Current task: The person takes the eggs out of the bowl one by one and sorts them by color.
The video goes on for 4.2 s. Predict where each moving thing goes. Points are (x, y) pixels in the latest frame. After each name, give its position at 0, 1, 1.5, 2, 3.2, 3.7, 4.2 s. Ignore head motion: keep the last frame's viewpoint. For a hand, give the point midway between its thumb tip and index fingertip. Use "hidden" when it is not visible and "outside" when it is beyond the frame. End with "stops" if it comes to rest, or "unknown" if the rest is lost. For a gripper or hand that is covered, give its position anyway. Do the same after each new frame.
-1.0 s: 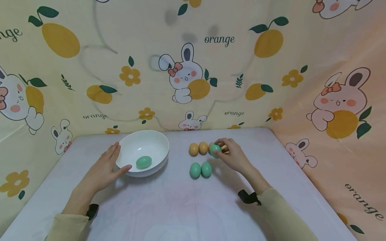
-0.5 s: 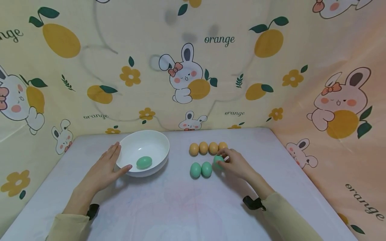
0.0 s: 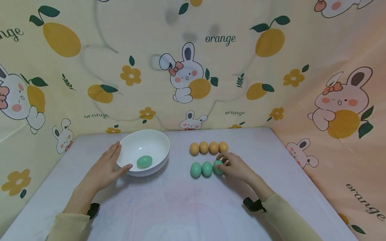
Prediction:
right hand: (220, 163) (219, 164) (220, 160) (212, 149) (157, 148) (145, 156) (143, 160)

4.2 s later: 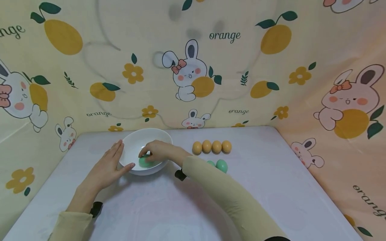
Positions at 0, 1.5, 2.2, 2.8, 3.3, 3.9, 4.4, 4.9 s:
green egg: (146, 161) (145, 155) (147, 150) (160, 142) (182, 136) (219, 135) (236, 145) (235, 160)
right hand: (146, 159) (145, 154) (148, 150) (161, 140) (184, 133) (223, 131) (239, 141) (237, 155)

